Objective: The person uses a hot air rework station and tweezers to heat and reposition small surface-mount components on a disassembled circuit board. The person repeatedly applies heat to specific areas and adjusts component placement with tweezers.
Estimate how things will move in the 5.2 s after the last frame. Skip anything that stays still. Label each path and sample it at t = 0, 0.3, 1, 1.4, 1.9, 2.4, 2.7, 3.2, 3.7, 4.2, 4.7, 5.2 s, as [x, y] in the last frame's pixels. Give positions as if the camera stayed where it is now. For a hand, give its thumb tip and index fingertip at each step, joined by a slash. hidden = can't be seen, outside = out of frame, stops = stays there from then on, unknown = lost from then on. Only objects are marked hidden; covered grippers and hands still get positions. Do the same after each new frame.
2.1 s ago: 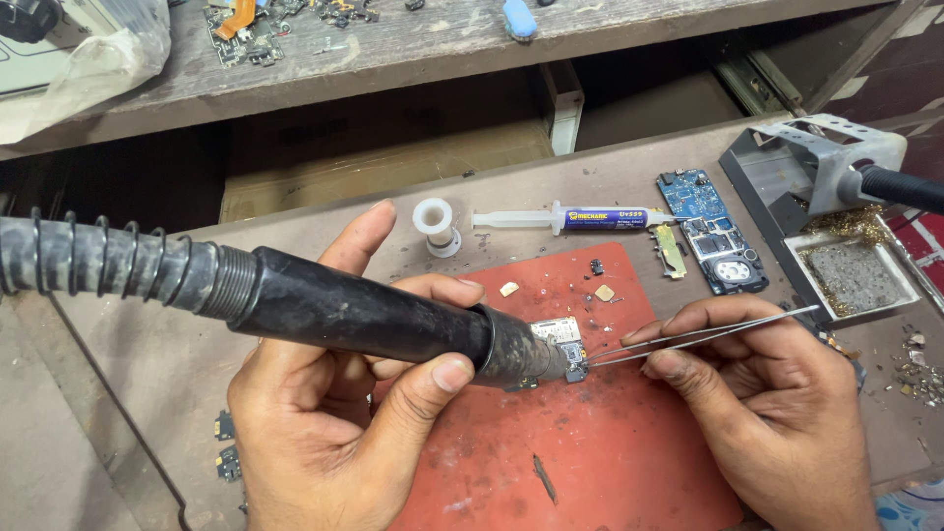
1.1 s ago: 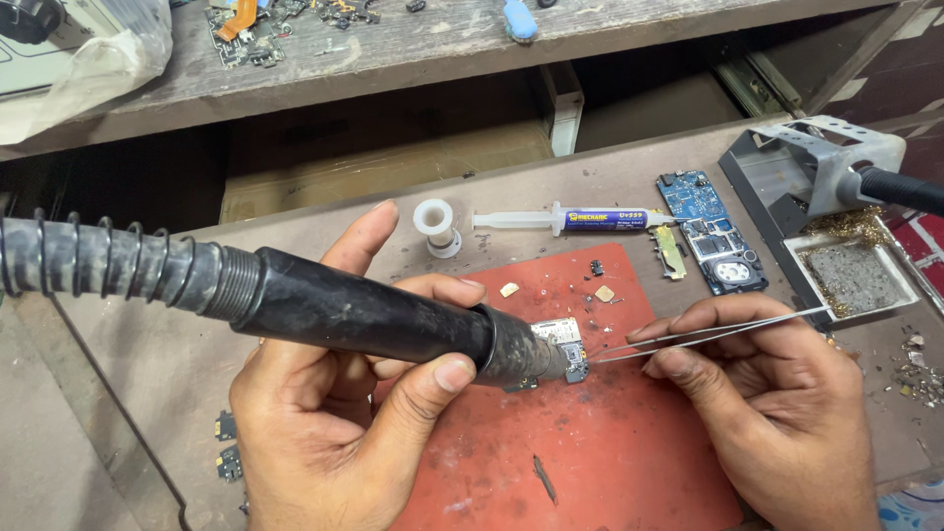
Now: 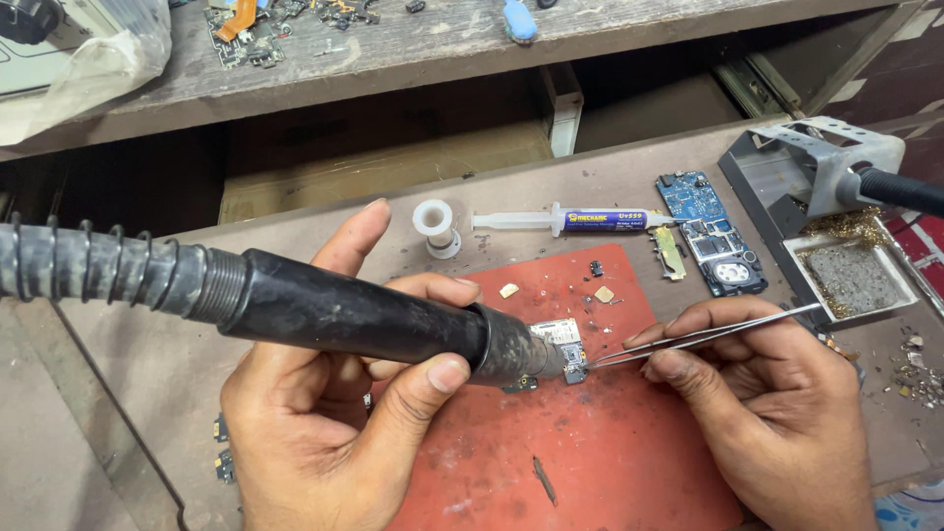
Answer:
black hot air gun: [367, 320] [367, 320] [367, 321] [367, 322] [367, 323] [366, 323] [367, 322] [338, 322] [280, 322] [292, 320] stops
left hand: [459, 356]/[375, 224] [459, 354]/[375, 223] [459, 355]/[375, 223] [459, 354]/[380, 227] [459, 355]/[375, 227] [457, 355]/[376, 223] [460, 358]/[374, 224] [436, 347]/[366, 245] [391, 327]/[260, 197] [397, 329]/[272, 199] stops

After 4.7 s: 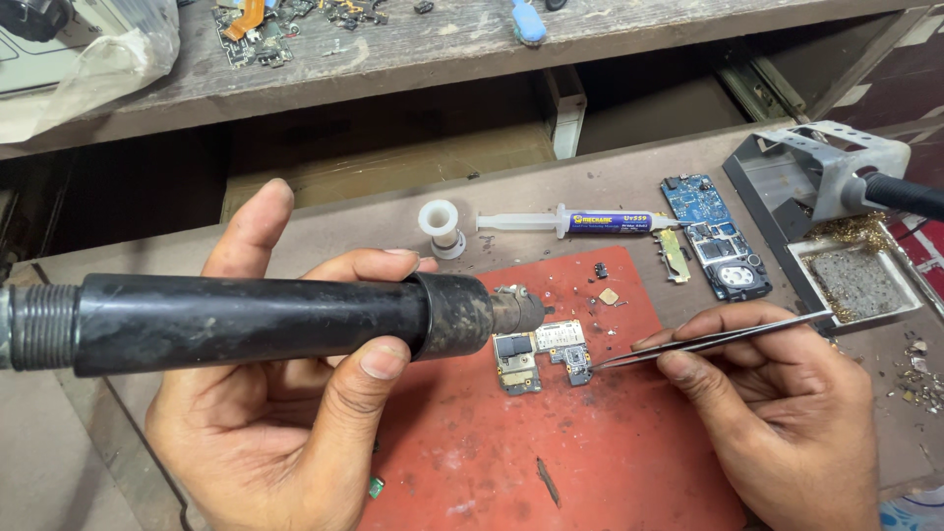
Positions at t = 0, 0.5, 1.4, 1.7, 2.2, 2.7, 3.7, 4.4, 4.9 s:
black hot air gun: [286, 319] [288, 318] [295, 319] [294, 319] [294, 319] [317, 324] [359, 327] [379, 328] [379, 329]
left hand: [394, 326]/[271, 198] [395, 327]/[271, 198] [401, 329]/[282, 196] [403, 329]/[284, 196] [401, 328]/[288, 198] [421, 336]/[329, 218] [449, 360]/[405, 270] [465, 365]/[387, 223] [467, 365]/[404, 243]

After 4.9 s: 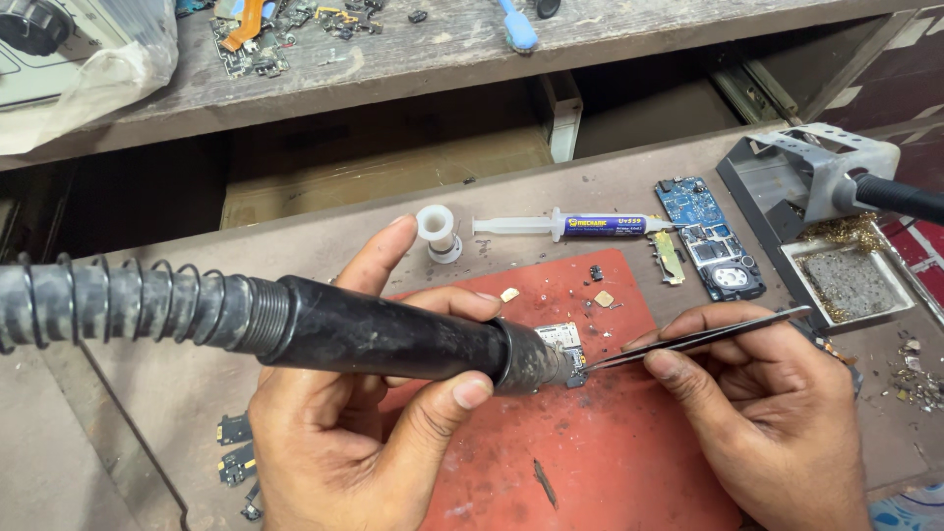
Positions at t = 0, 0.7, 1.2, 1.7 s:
left hand: [485, 373]/[423, 256] [474, 371]/[430, 278] [474, 370]/[417, 260] [479, 373]/[444, 299]

